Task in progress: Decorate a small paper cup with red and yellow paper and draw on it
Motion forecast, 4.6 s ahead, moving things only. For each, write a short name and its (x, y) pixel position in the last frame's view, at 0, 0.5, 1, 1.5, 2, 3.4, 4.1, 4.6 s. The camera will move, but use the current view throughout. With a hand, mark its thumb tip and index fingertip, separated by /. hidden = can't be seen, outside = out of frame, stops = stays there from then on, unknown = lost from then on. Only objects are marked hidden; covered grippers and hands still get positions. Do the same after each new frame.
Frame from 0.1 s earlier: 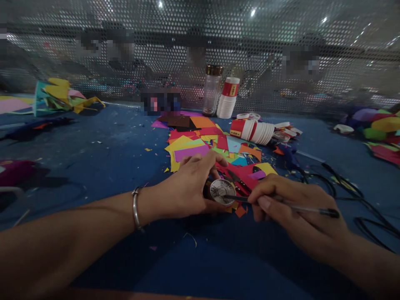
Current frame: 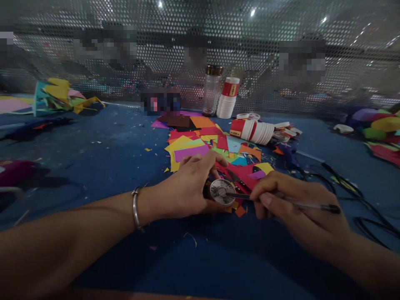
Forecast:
clear pen with black tip: (283, 202) (275, 200) (277, 198) (282, 202) (282, 203) (279, 199) (281, 183) (278, 197)
right hand: (261, 192)/(253, 206) (253, 191)/(245, 203) (255, 191)/(245, 201) (258, 194)/(249, 204) (258, 195)/(249, 205) (257, 191)/(247, 201) (262, 174)/(251, 182) (254, 185)/(248, 204)

